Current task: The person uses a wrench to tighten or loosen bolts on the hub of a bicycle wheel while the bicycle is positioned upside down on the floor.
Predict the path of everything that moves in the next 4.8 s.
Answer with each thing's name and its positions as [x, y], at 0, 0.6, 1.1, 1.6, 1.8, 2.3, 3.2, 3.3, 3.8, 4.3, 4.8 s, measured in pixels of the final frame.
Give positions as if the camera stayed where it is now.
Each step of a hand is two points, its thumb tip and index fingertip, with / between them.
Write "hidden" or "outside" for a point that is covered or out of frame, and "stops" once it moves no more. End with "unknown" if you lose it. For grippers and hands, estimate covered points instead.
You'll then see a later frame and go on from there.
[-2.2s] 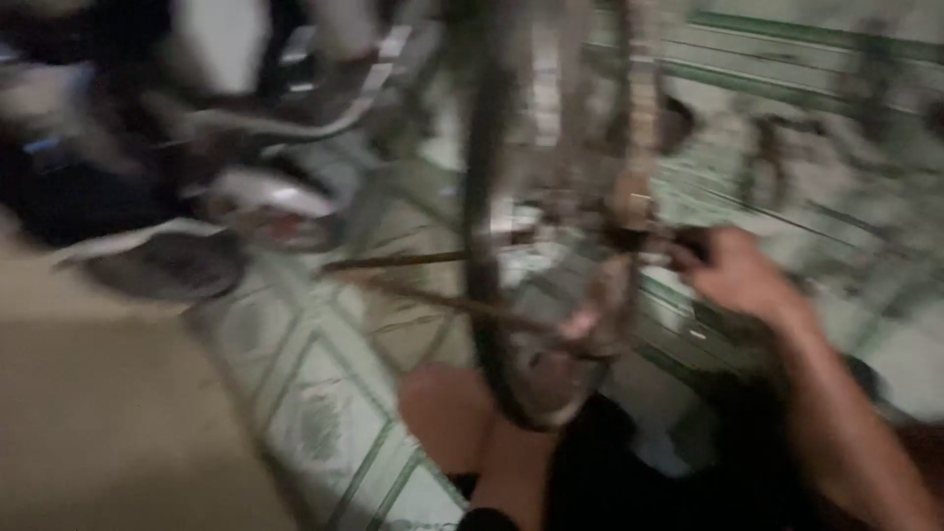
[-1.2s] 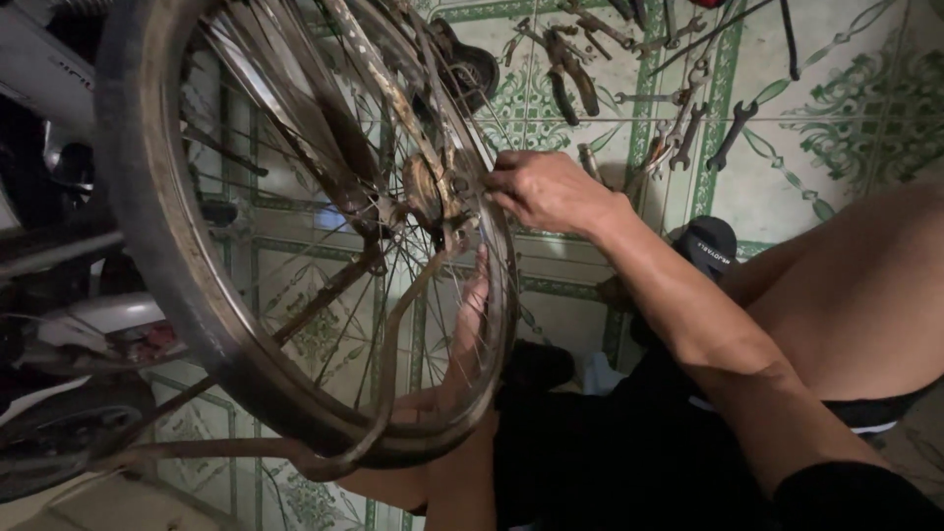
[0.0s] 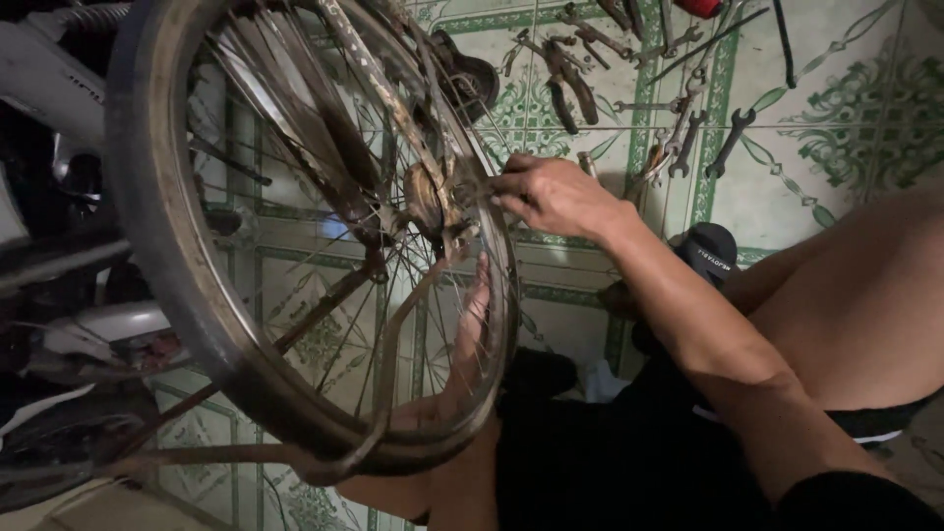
small metal wrench: [513, 189] [501, 193] [495, 227] [502, 241] [506, 243] [511, 189] [513, 220] [516, 221] [545, 189] [510, 193] [506, 209]
left hand: [483, 276]/[498, 268] [482, 275]/[500, 277] [484, 280]/[503, 268] [480, 279]/[494, 270] [482, 270]/[504, 272] [474, 286]/[496, 279] [488, 271]/[502, 267] [490, 271]/[502, 263] [490, 283]/[520, 273] [472, 287]/[491, 271] [482, 286]/[493, 266]
right hand: [500, 203]/[491, 186] [492, 208]/[475, 191] [485, 234]/[476, 216] [495, 232]/[494, 229] [505, 232]/[499, 230] [501, 203]/[492, 189] [495, 218]/[500, 209] [499, 225]/[506, 216] [537, 203]/[532, 193] [496, 208]/[486, 193] [491, 222]/[488, 207]

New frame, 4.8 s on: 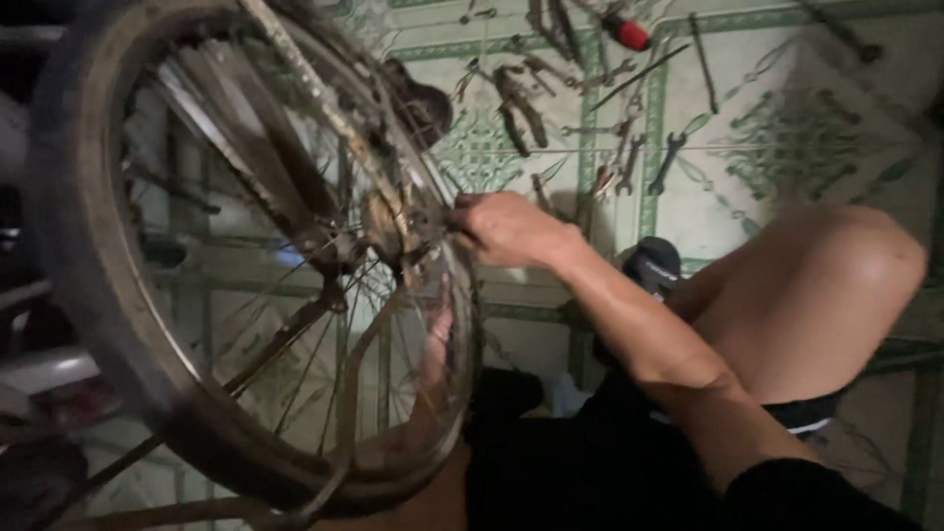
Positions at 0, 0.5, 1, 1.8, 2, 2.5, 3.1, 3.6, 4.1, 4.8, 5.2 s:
small metal wrench: [472, 229] [476, 250] [485, 200] [470, 227] [471, 226] [469, 217] [468, 245] [479, 213] [473, 212] [473, 237] [475, 262]
left hand: [449, 304]/[460, 284] [447, 290]/[465, 283] [443, 308]/[455, 292] [447, 302]/[458, 279] [446, 303]/[460, 293] [455, 315]/[454, 284] [449, 304]/[461, 287] [448, 325]/[462, 292] [445, 316]/[465, 292] [457, 307]/[470, 292] [454, 303]/[464, 283]
right hand: [457, 242]/[454, 227] [461, 242]/[459, 233] [485, 207]/[481, 194] [459, 233]/[452, 219] [460, 233]/[450, 220] [460, 230]/[450, 221] [477, 247]/[463, 237] [490, 216]/[478, 209] [458, 226]/[453, 212] [467, 239]/[468, 239] [468, 249]/[469, 251]

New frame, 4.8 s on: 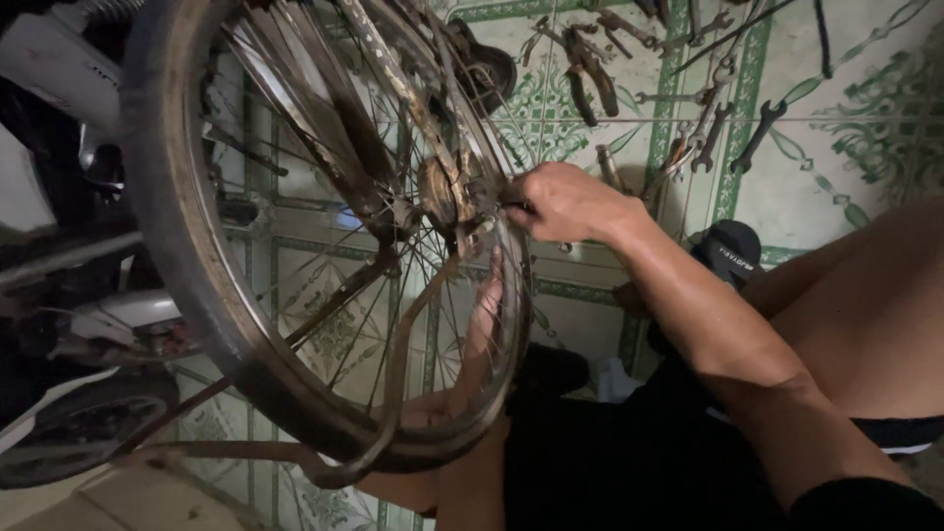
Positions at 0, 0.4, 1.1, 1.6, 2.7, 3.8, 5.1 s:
small metal wrench: [522, 211] [523, 236] [517, 180] [550, 182] [547, 209] [527, 226] [532, 198]
left hand: [503, 282]/[517, 268] [500, 277]/[511, 258] [477, 310]/[493, 286] [479, 301]/[493, 281] [486, 298]/[505, 287] [506, 286]/[516, 275] [499, 288]/[507, 263]
right hand: [517, 213]/[517, 213] [517, 223]/[517, 225] [504, 195]/[493, 179] [539, 202]/[531, 184] [529, 221]/[521, 214] [522, 228]/[517, 221] [520, 212]/[510, 197]

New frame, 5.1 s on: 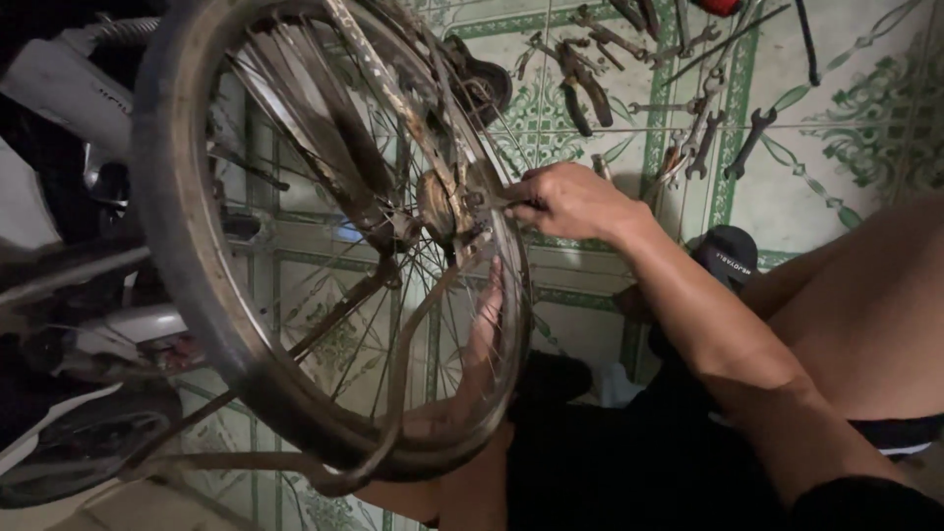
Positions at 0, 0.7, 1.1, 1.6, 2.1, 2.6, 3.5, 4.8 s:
small metal wrench: [528, 201] [528, 227] [531, 233] [522, 194] [520, 208] [522, 227] [523, 197] [531, 196]
left hand: [499, 292]/[507, 267] [499, 284]/[514, 275] [496, 282]/[511, 269] [497, 281]/[512, 271] [500, 288]/[506, 260] [499, 287]/[502, 258] [493, 268]/[517, 286] [497, 273]/[517, 278]
right hand: [516, 214]/[506, 201] [516, 225]/[515, 223] [532, 235]/[522, 239] [511, 208]/[510, 193] [511, 216]/[513, 215] [517, 230]/[521, 230] [518, 214]/[514, 202] [531, 211]/[532, 205]

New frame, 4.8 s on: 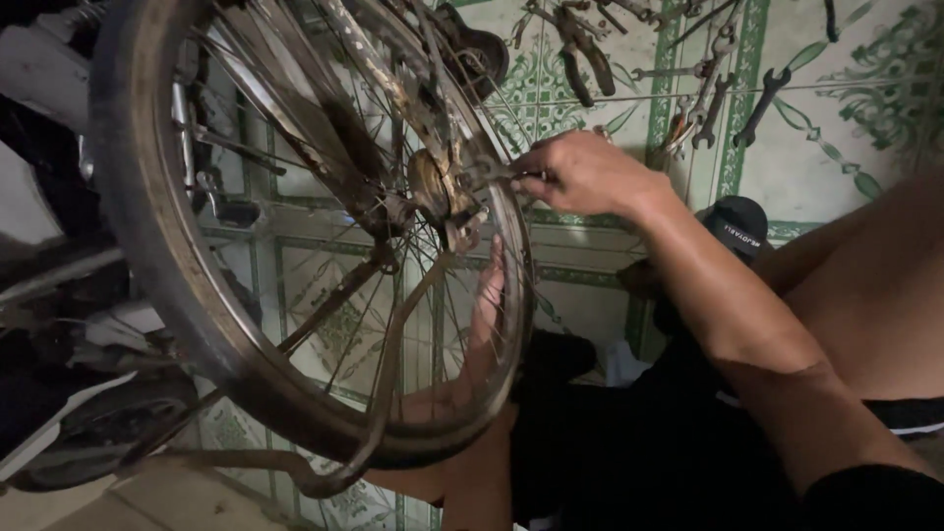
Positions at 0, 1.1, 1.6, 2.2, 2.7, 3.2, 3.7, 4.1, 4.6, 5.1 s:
small metal wrench: [528, 174] [531, 201] [523, 219] [524, 175] [520, 194] [530, 217] [521, 173] [525, 174] [522, 187] [531, 196]
left hand: [497, 255]/[518, 259] [501, 272]/[519, 258] [503, 267]/[506, 237] [495, 266]/[514, 253] [496, 261]/[516, 258] [498, 265]/[515, 268] [499, 269]/[516, 264] [504, 270]/[516, 254] [501, 264]/[512, 244] [508, 282]/[517, 249]
right hand: [528, 189]/[529, 183] [517, 206]/[517, 202] [507, 207]/[513, 209] [512, 194]/[507, 179] [517, 200]/[518, 200] [517, 211]/[520, 216] [509, 186]/[505, 173] [509, 186]/[510, 169] [510, 200]/[512, 192] [512, 201]/[515, 196]

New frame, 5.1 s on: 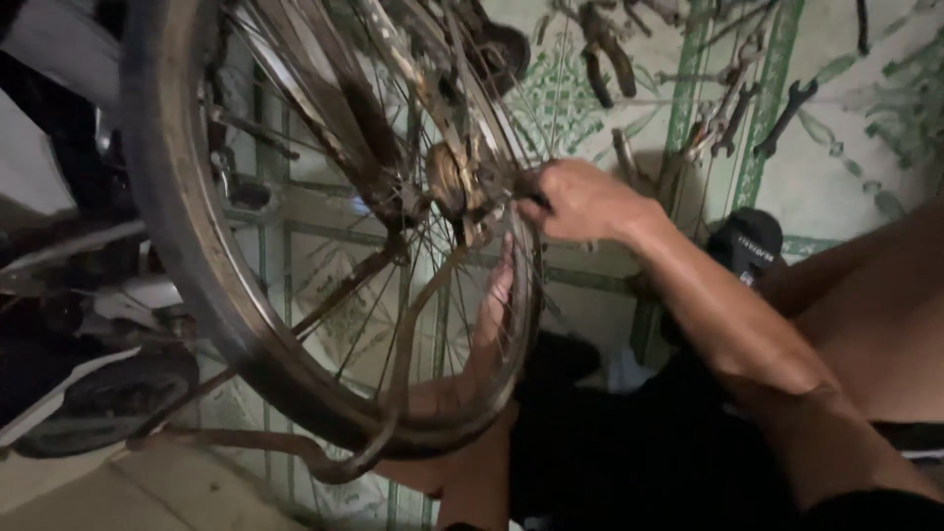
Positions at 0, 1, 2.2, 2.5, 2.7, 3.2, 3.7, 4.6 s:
small metal wrench: [543, 207] [541, 215] [538, 184] [535, 188] [540, 194] [538, 214] [545, 218] [543, 179]
left hand: [515, 290]/[525, 258] [508, 275]/[517, 251] [508, 267]/[527, 261] [510, 267]/[528, 257] [514, 262]/[532, 253] [504, 281]/[507, 250] [493, 271]/[518, 260] [506, 260]/[529, 257]
right hand: [524, 210]/[527, 205] [527, 218]/[525, 221] [529, 195]/[521, 184] [526, 200]/[530, 188] [527, 200]/[529, 198] [534, 213]/[527, 205] [534, 224]/[546, 220] [527, 194]/[519, 176]

